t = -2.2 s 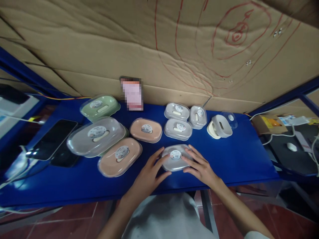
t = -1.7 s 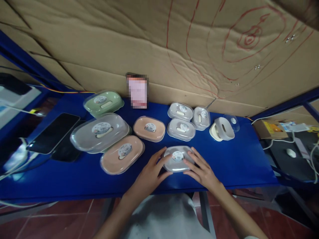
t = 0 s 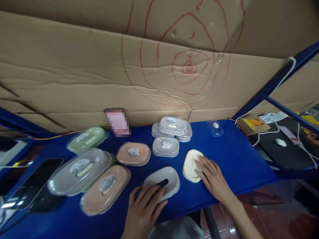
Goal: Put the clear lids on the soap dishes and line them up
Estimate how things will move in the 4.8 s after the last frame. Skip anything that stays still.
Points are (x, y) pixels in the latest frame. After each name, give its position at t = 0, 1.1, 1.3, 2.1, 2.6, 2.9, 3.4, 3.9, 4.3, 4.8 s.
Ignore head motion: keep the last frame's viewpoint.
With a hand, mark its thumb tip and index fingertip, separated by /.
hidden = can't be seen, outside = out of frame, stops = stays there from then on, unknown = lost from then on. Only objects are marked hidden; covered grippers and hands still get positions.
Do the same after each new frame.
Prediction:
grey slotted soap dish: (172, 126) (172, 126) (172, 126) (172, 126) (172, 126) (172, 126) (173, 128) (185, 163) (180, 163) (185, 147)
clear lid with sticker: (172, 123) (172, 123) (172, 123) (172, 123) (172, 123) (172, 123) (173, 125) (185, 160) (194, 154) (194, 154)
grey slotted soap dish: (162, 183) (160, 182) (165, 180) (161, 180) (189, 160) (202, 136) (197, 134) stops
clear lid with sticker: (215, 128) (213, 128) (208, 137) (163, 178) (189, 158) (202, 134) (198, 132) stops
peach slotted soap dish: (106, 190) (106, 190) (106, 190) (106, 190) (106, 190) (106, 189) (138, 190) (147, 187) (148, 183) (157, 170)
clear lid with sticker: (106, 186) (106, 186) (106, 186) (106, 186) (106, 186) (105, 184) (137, 187) (135, 169) stops
left hand: (161, 196)/(165, 189) (155, 197)/(161, 185) (159, 195)/(162, 186) (158, 194)/(154, 171) (155, 196)/(156, 176) (127, 196)/(128, 184) (138, 201)/(143, 190) (141, 193)/(147, 184) (153, 198)/(158, 188) (159, 187)/(168, 179)
right hand: (198, 174)/(193, 162) (212, 135)/(215, 128) (207, 147)/(211, 140) (180, 195)/(169, 191) (199, 173)/(194, 162) (208, 145)/(207, 134) (178, 137)/(175, 125) (194, 170)/(193, 159) (186, 177)/(181, 164) (193, 160)/(186, 152)

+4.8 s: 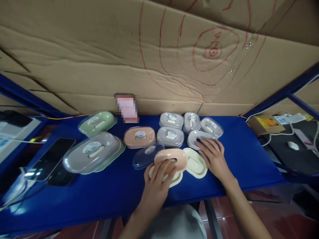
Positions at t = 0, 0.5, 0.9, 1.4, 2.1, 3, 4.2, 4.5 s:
grey slotted soap dish: (212, 127) (210, 127) (210, 128) (209, 128) hidden (213, 136) stops
peach slotted soap dish: (170, 160) (162, 182) stops
grey slotted soap dish: (170, 137) (173, 138) (176, 137) (170, 140) (171, 139) (164, 153) stops
clear lid with sticker: (171, 135) (173, 135) (175, 135) (170, 138) (171, 137) (164, 120) hidden hidden
clear lid with sticker: (193, 120) (193, 120) (193, 120) (193, 120) (190, 121) (189, 122) (181, 131) hidden
left hand: (167, 176)/(177, 170) (160, 141)/(171, 135) (172, 144)/(176, 135) (174, 153)/(179, 148) (168, 159)/(179, 144) (171, 130)/(172, 119) (163, 126)/(166, 119) (165, 120)/(165, 114)
right hand: (201, 154)/(195, 145) (209, 132)/(211, 121) (215, 128)/(211, 122) (206, 134)/(206, 129) (191, 135)/(186, 119) (186, 133)/(181, 129) (181, 130)/(173, 129) (172, 131)/(166, 126)

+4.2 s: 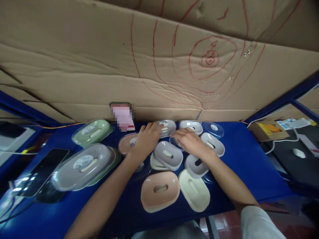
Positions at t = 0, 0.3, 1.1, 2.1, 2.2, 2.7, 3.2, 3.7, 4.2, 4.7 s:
grey slotted soap dish: (83, 167) (83, 167) (83, 167) (88, 166) (88, 167) (86, 163) (101, 159) (159, 142) (175, 143) (177, 146)
clear lid with sticker: (83, 163) (83, 163) (83, 163) (86, 162) (86, 163) (83, 158) (98, 156) (151, 144) (144, 152) (143, 155)
cream soap dish base: hidden hidden hidden hidden hidden (83, 171) (83, 171) (83, 171) (83, 171) (86, 150)
peach slotted soap dish: (129, 144) (129, 144) (129, 144) (151, 139) (151, 140) (149, 144) (146, 140) (157, 138) (166, 137) (166, 137)
clear lid with sticker: (133, 142) (133, 142) (147, 128) (147, 134) stops
cream soap dish base: hidden hidden (168, 140) (181, 136) (181, 136) (181, 136) (181, 136) hidden hidden hidden
green slotted soap dish: (114, 163) (114, 163) (114, 163) (114, 163) (114, 163) hidden hidden hidden hidden (100, 161)
left hand: (160, 134)/(163, 126) (162, 128)/(162, 121) (154, 137)/(149, 119) (93, 178)/(83, 155) (93, 177)/(82, 157) (83, 175)/(68, 156) (101, 175)/(77, 157) (151, 143)/(152, 133) (130, 163)/(126, 145) (82, 159)/(85, 152)
right hand: (179, 138)/(171, 137) (170, 140)/(164, 133) (164, 137)/(162, 136) (153, 145)/(150, 138) (149, 147)/(149, 139) (143, 156)/(148, 144) (151, 146)/(150, 143) (171, 148)/(160, 138) (195, 147)/(186, 139) (107, 176)/(95, 174)

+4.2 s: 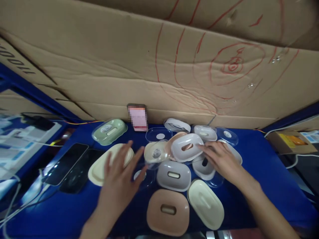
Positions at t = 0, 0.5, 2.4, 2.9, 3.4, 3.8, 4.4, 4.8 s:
cream soap dish base: (206, 204) (206, 204) (206, 204) (206, 204) (209, 197) (220, 202) stops
peach slotted soap dish: (168, 210) (168, 210) (168, 210) (168, 210) (168, 210) (175, 219) (175, 189) (177, 179)
cream soap dish base: (171, 215) (171, 215) (171, 215) (171, 215) (171, 215) (171, 215) (171, 215) (183, 202)
grey slotted soap dish: (174, 176) (174, 176) (174, 176) (174, 176) (174, 176) (179, 179) (209, 149) (207, 162)
cream soap dish base: (107, 166) (106, 148) (116, 155) stops
green slotted soap dish: hidden (116, 159) (119, 179) stops
green slotted soap dish: (109, 131) (109, 131) (103, 135) (110, 135) (116, 138) stops
clear lid with sticker: (107, 128) (107, 128) hidden (117, 119) stops
clear lid with sticker: hidden (120, 154) hidden (137, 143) stops
left hand: (144, 164)/(142, 147) (101, 156)/(104, 149) (110, 143)/(112, 140) (109, 143)/(113, 136) (137, 222)/(148, 205) (165, 235)/(172, 226) (169, 212)/(180, 206) (169, 222)/(174, 213)
right hand: (209, 154)/(199, 145) (122, 174)/(112, 171) unknown

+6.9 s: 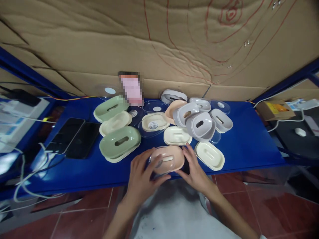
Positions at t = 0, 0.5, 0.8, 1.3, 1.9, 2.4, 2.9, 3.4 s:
cream soap dish base: (209, 155) (209, 155) (209, 155) (209, 155) (182, 161) (157, 165) hidden hidden
peach slotted soap dish: (167, 159) (169, 160) (172, 165) (242, 141) stops
clear lid with sticker: (159, 163) (169, 158) (173, 163) (245, 139) stops
grey slotted soap dish: (201, 125) (201, 125) (201, 125) (201, 125) (201, 125) (176, 160) (162, 162) (162, 162)
left hand: (166, 173)/(160, 156) (166, 171)/(165, 151) (169, 177)/(168, 155) (175, 161)/(181, 148) (179, 172)/(182, 166) (158, 173)/(159, 159) (154, 174)/(155, 163) (156, 136)/(159, 116)
right hand: (178, 169)/(183, 150) (180, 169)/(177, 153) (185, 173)/(179, 159) (240, 149)/(257, 142) (203, 156)/(198, 146) (178, 171)/(172, 166) (169, 173)/(160, 166) (170, 174)/(164, 162)

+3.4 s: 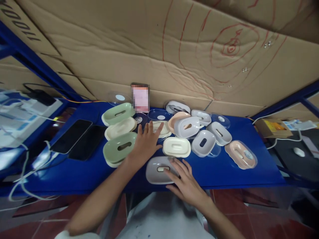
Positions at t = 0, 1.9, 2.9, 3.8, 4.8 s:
grey slotted soap dish: (203, 143) (203, 143) (173, 160) (179, 159) (179, 159)
grey slotted soap dish: (162, 170) hidden (247, 135) stops
cream soap dish base: (176, 147) (173, 156) hidden hidden hidden
clear lid with sticker: (154, 131) hidden (248, 134) stops
cream soap dish base: (160, 129) (160, 129) (160, 129) (159, 132) (149, 158)
left hand: (158, 143)/(163, 124) (166, 167)/(171, 163) (164, 174)/(168, 161) (159, 141)/(163, 139) (147, 175)/(157, 162)

